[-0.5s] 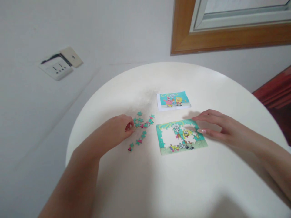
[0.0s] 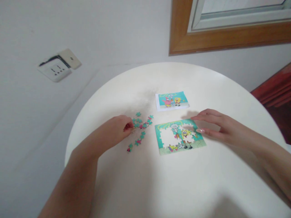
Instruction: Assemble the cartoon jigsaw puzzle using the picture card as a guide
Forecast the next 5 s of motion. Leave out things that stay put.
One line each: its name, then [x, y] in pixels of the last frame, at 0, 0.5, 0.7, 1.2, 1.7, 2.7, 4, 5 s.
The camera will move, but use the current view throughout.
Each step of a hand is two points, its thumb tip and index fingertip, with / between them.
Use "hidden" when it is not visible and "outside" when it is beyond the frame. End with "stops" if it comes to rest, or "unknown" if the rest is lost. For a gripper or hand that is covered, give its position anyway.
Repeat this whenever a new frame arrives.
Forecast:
yellow cartoon puzzle piece: [131, 128] [131, 127] [131, 126] [141, 122] [181, 130] [195, 126] [190, 134] [186, 137]
left hand: [129, 130]/[128, 133] [132, 130]/[129, 134] [130, 129]/[127, 134] [140, 124]/[142, 122] [180, 133]/[177, 133] [164, 130]/[171, 130] [170, 137]/[176, 138] [179, 139]/[182, 141]
right hand: [202, 132]/[190, 121] [201, 132]/[191, 121] [201, 132]/[191, 121] [202, 132]/[191, 121] [195, 134]/[189, 134] [196, 125]/[196, 130] [193, 132]/[193, 135] [189, 140]/[188, 143]

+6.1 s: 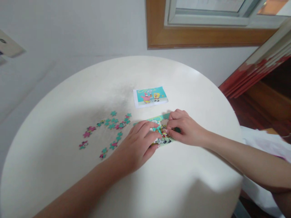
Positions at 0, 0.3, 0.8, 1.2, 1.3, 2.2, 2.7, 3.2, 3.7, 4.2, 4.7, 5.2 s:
left hand: [156, 144]/[160, 139] [155, 144]/[159, 139] [156, 144]/[162, 138] [156, 144]/[161, 138] [156, 143]/[161, 137] [156, 144]/[165, 136] [156, 144]/[165, 136] [157, 145]/[165, 135] [159, 147]/[167, 136] [158, 144]/[165, 133] [82, 109]/[89, 112] [93, 128]/[96, 123]
right hand: [167, 131]/[170, 134] [168, 131]/[171, 134] [168, 132]/[174, 134] [175, 127]/[173, 130] [176, 129]/[174, 132] [173, 135]/[174, 137] [174, 134]/[173, 138] [179, 127]/[171, 129] [181, 121]/[172, 124] [182, 119]/[172, 122] [183, 120]/[173, 122] [181, 123]/[171, 125]

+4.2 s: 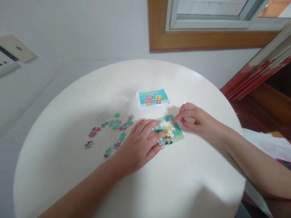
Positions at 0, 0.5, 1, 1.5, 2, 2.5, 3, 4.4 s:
teal and yellow puzzle piece: [105, 124] [105, 124] [105, 124] [105, 124] [106, 124] [107, 127] [108, 127] [108, 129]
left hand: [160, 145]/[167, 134] [90, 111]/[96, 114] [98, 128]/[101, 124] [100, 128]/[103, 126] [108, 126]/[106, 122] [105, 125]/[107, 126] [107, 131]/[108, 130] [103, 135]/[105, 137]
right hand: [184, 121]/[174, 124] [185, 121]/[175, 123] [183, 125]/[173, 127] [184, 125]/[175, 128] [183, 125]/[173, 127] [183, 124]/[172, 127] [182, 124]/[172, 127] [117, 126]/[113, 126]

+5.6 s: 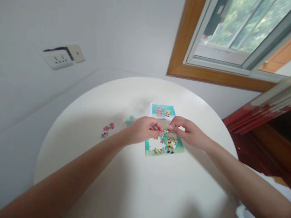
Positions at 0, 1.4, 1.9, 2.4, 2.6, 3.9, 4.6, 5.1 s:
teal and yellow puzzle piece: [166, 130] [174, 136] [175, 139] [177, 137] [177, 138] [176, 136] [175, 136] [176, 132]
left hand: [163, 135]/[163, 134] [172, 134]/[173, 133] [173, 137]/[175, 136] [170, 137]/[173, 135] [170, 140]/[174, 137] [170, 142]/[172, 137] [170, 142]/[173, 138] [170, 133]/[170, 136]
right hand: [169, 128]/[170, 134] [176, 139]/[176, 143] [177, 142]/[175, 143] [177, 139]/[179, 142] [177, 139]/[180, 143] [177, 135]/[175, 135] [177, 137]/[174, 137] [178, 130]/[178, 135]

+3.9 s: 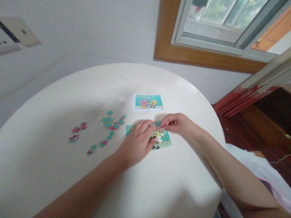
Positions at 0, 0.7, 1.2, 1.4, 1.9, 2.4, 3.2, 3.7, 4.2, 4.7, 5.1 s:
teal and yellow puzzle piece: [161, 130] [159, 131] [159, 126] [159, 127] [159, 133] [156, 135] [159, 135] stops
left hand: [155, 138]/[157, 132] [155, 137]/[158, 132] [153, 128]/[153, 131] [154, 131]/[154, 134] [152, 134]/[156, 130] [152, 138]/[157, 133] [153, 138]/[156, 133] [153, 139]/[158, 137] [153, 138]/[159, 137] [149, 137]/[158, 138] [150, 138]/[160, 139]
right hand: [162, 130]/[160, 129] [161, 132]/[158, 131] [161, 124]/[162, 130] [160, 126]/[163, 132] [159, 133]/[161, 135] [158, 137]/[159, 137] [163, 129]/[160, 129] [167, 133]/[163, 134] [167, 127]/[161, 127] [168, 118]/[162, 118] [168, 118]/[162, 118]

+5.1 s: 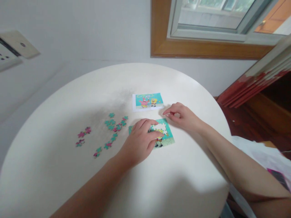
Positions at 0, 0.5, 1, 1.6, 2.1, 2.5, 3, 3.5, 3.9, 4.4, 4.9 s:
left hand: [153, 137]/[163, 137] [157, 140]/[167, 136] [156, 137]/[164, 132] [70, 137]/[82, 128] [72, 140]/[79, 134] [80, 139]/[79, 135] [93, 139]/[95, 134] [102, 141]/[117, 134] [93, 139]/[107, 131] [99, 137]/[108, 130] [120, 130]/[117, 124]

